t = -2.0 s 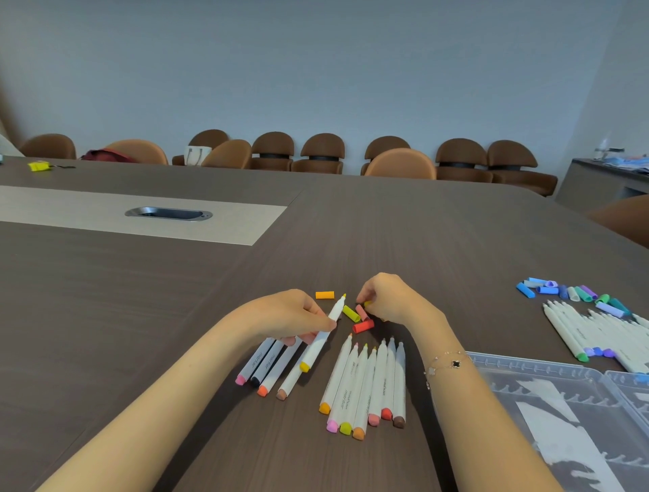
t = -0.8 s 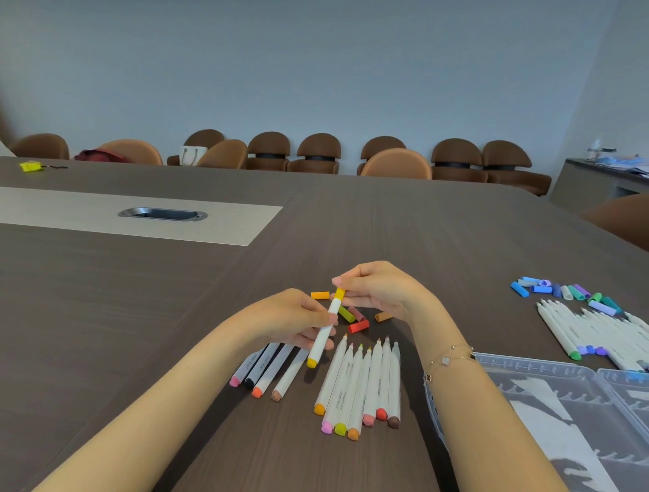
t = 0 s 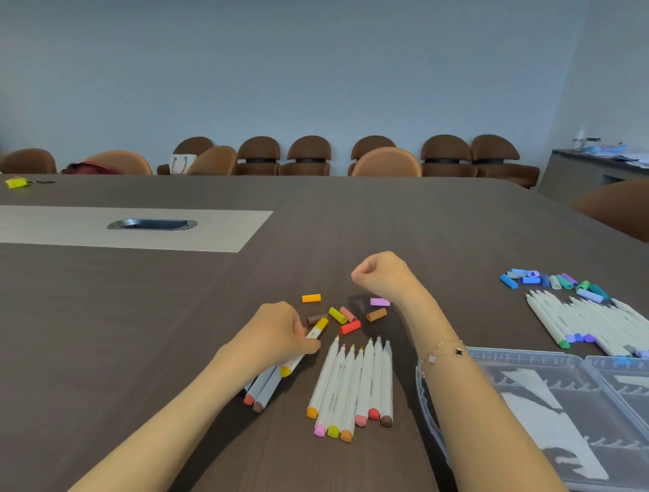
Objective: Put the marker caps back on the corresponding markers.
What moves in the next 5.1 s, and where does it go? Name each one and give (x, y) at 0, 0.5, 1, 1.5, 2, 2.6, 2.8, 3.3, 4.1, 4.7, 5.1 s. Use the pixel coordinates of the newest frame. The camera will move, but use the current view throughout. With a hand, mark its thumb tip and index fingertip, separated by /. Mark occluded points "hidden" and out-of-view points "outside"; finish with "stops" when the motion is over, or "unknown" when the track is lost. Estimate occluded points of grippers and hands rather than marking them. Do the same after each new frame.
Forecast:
white marker with yellow end: (302, 351) (288, 372) stops
white marker with orange end: (323, 378) (320, 382) (315, 343) (312, 335) (321, 330) (303, 371) stops
orange cap: (311, 298) (310, 297) (329, 283) (336, 288) (329, 289) (327, 320) stops
white marker with pink end: (331, 392) (331, 392) (331, 392) (331, 392) (331, 392) (331, 392) (328, 394) (321, 344) (324, 325) (333, 325) (316, 373)
pink cap: (379, 302) (379, 302) (379, 302) (379, 302) (379, 302) (379, 302) (379, 302) (373, 300) (340, 274) (343, 280) (335, 336)
left hand: (319, 339)/(303, 348) (331, 358)/(320, 364) (326, 325)/(314, 339) (326, 316)/(328, 333) (329, 309)/(338, 320) (344, 353)/(327, 350) (340, 362)/(321, 368) (334, 321)/(324, 343) (336, 317)/(337, 314) (341, 313)/(348, 313) (346, 351)/(325, 346)
right hand: (361, 273)/(356, 278) (329, 307)/(309, 295) (328, 281)/(321, 278) (336, 281)/(333, 278) (330, 281)/(322, 278) (347, 280)/(339, 282) (367, 283)/(357, 284) (369, 298)/(377, 295) (338, 265)/(335, 265) (342, 271)/(342, 278) (372, 265)/(366, 269)

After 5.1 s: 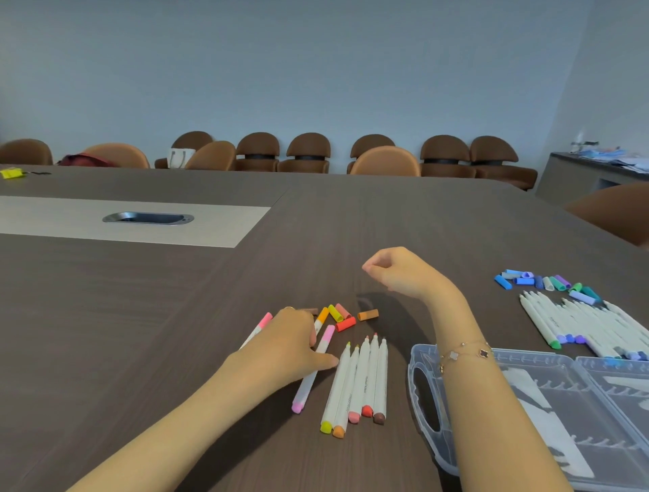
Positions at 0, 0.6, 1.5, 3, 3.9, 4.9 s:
white marker with lime end: (336, 390) (321, 374) (305, 329) (308, 372) stops
lime cap: (335, 312) (335, 312) (321, 272) (333, 326) stops
white marker with tan end: (346, 393) (346, 393) (346, 393) (350, 393) (330, 329) (346, 338)
tan cap: (368, 314) (368, 314) (368, 314) (368, 314) (353, 285) (356, 294)
left hand: (340, 347)/(318, 342) (336, 359)/(322, 363) (321, 307)/(318, 323) (360, 362)/(348, 369) (342, 317)/(333, 320) (356, 315)/(361, 321)
right hand: (368, 263)/(361, 266) (343, 294)/(339, 294) (326, 262)/(322, 261) (363, 276)/(358, 280) (355, 277)/(348, 287) (352, 286)/(344, 300)

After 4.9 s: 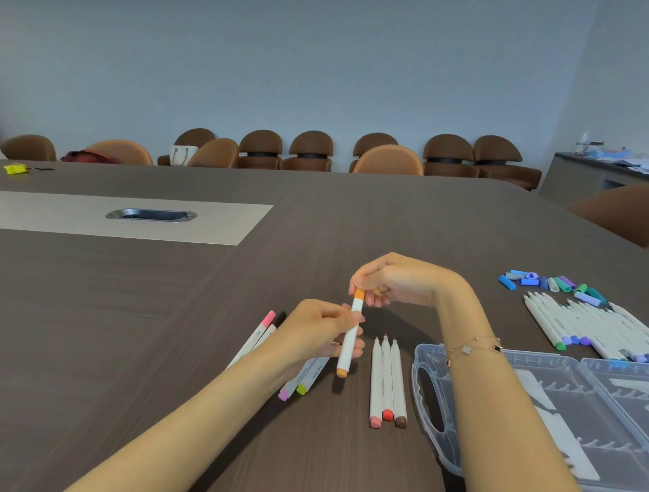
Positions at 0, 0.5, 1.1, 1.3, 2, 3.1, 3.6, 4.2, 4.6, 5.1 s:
white marker with tan end: (350, 337) (331, 360) stops
tan cap: (360, 293) (346, 329) (337, 329) stops
white marker with salmon end: (376, 383) (376, 383) (368, 374) (359, 373) (331, 307) (369, 336) hidden hidden hidden hidden
salmon cap: (352, 310) (352, 310) (350, 309) (347, 310) (365, 270) (373, 294) (365, 307) (357, 320) (353, 328) (353, 328)
white marker with red end: (387, 378) (387, 378) (387, 378) (387, 378) (387, 378) (387, 378) (387, 378) (397, 379) (366, 350) (360, 345)
red cap: (349, 320) (349, 320) (349, 320) (349, 320) (349, 320) (349, 320) (349, 320) (357, 327) (396, 300) (398, 293)
left hand: (360, 314)/(365, 320) (341, 346)/(334, 333) (378, 363)/(360, 369) (370, 362)/(353, 367) (339, 294)/(341, 315) (332, 269)/(338, 295) (400, 359)/(378, 368) (399, 361)/(380, 372) (370, 333)/(366, 346) (365, 322)/(364, 328)
right hand: (356, 285)/(347, 299) (377, 286)/(369, 290) (351, 305)/(349, 299) (342, 309)/(344, 308) (364, 261)/(359, 267) (364, 286)/(369, 294) (379, 284)/(378, 292) (344, 315)/(341, 319) (393, 284)/(386, 285) (393, 280)/(384, 276)

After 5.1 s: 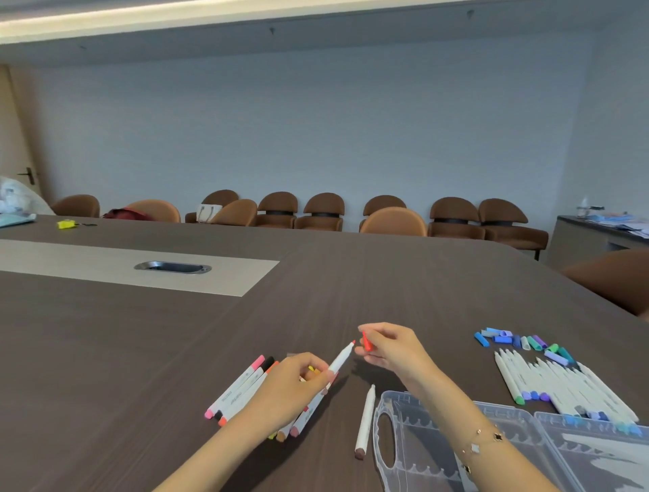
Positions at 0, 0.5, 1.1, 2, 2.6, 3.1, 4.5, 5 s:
white marker with red end: (324, 383) (327, 380) (325, 382) (327, 411) stops
red cap: (366, 342) (359, 340) (356, 351) (342, 372) stops
white marker with brown end: (365, 422) (365, 422) (365, 422) (365, 422) (354, 411) (269, 337) (356, 374) (362, 383)
brown cap: (295, 355) (295, 355) (295, 355) (295, 355) (295, 355) (294, 353) (392, 341) (383, 349)
left hand: (333, 365)/(333, 371) (332, 365)/(334, 370) (332, 372)/(336, 380) (346, 388)/(319, 397) (367, 402)/(351, 403) (275, 326)/(259, 341) (367, 366)/(366, 374) (371, 372)/(372, 378)
right hand: (364, 330)/(357, 326) (359, 328)/(354, 330) (355, 333)/(345, 344) (377, 324)/(370, 329) (367, 336)/(357, 337) (292, 346)/(291, 350) (394, 335)/(385, 340) (382, 336)/(373, 350)

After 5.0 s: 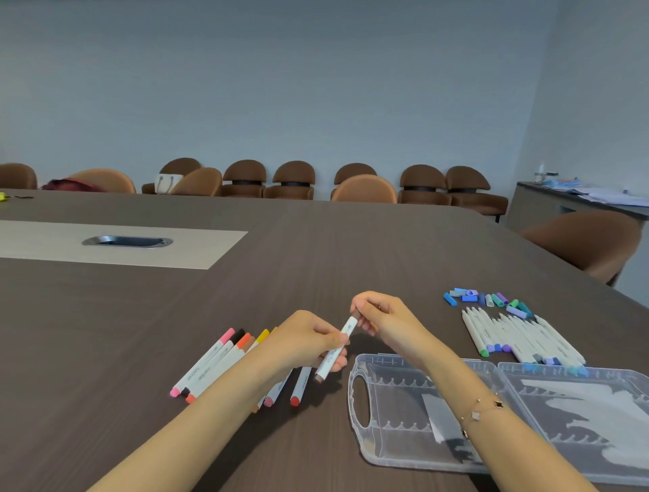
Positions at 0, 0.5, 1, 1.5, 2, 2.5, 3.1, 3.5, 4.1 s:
white marker with brown end: (336, 349) (313, 369) (310, 377) hidden hidden hidden hidden hidden hidden
brown cap: (357, 313) (332, 342) hidden hidden hidden hidden hidden hidden hidden
white marker with pale grey end: hidden hidden (561, 339) (561, 339) (561, 339) (576, 345) (576, 324) (570, 308) (569, 306)
pale grey cap: (489, 300) (489, 300) (489, 300) (489, 300) (489, 300) (497, 301) (507, 302) (523, 301) (534, 296)
left hand: (345, 337)/(346, 343) (326, 359)/(305, 363) (345, 322)/(330, 339) (470, 285)/(466, 296) (466, 283)/(467, 285) (493, 302)/(496, 298) (509, 305)/(507, 301) (522, 302)/(522, 299) (537, 297)/(543, 297)
right hand: (356, 301)/(347, 316) (366, 293)/(357, 291) (411, 294)/(399, 295) (596, 314)/(588, 317) (567, 333)/(572, 337) (565, 340)/(571, 347) (582, 325)/(580, 329) (581, 307)/(571, 305) (579, 308)/(568, 308)

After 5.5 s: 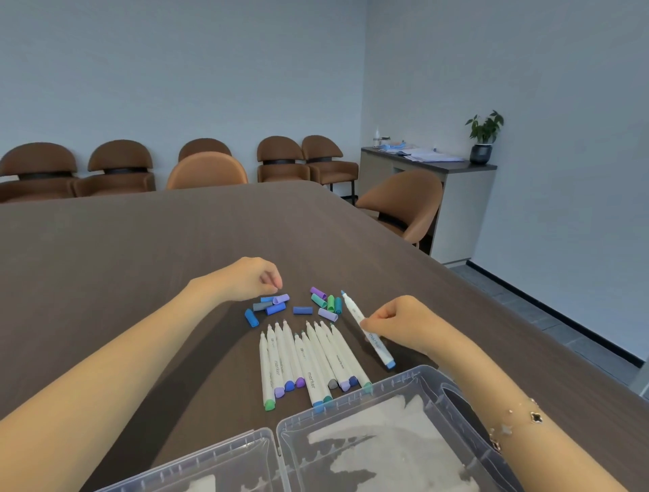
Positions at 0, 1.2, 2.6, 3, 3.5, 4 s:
bright blue cap: (251, 318) (297, 266) (257, 315) (263, 319) stops
light blue cap: (268, 299) (268, 299) (268, 299) (268, 299) (286, 303) (287, 294)
left hand: (276, 286)/(281, 288) (301, 261)/(308, 256) (264, 306)/(258, 309) (269, 280)/(260, 282) (286, 302)/(285, 301) (294, 298)/(298, 294)
right hand: (359, 320)/(365, 333) (355, 313)/(351, 320) stops

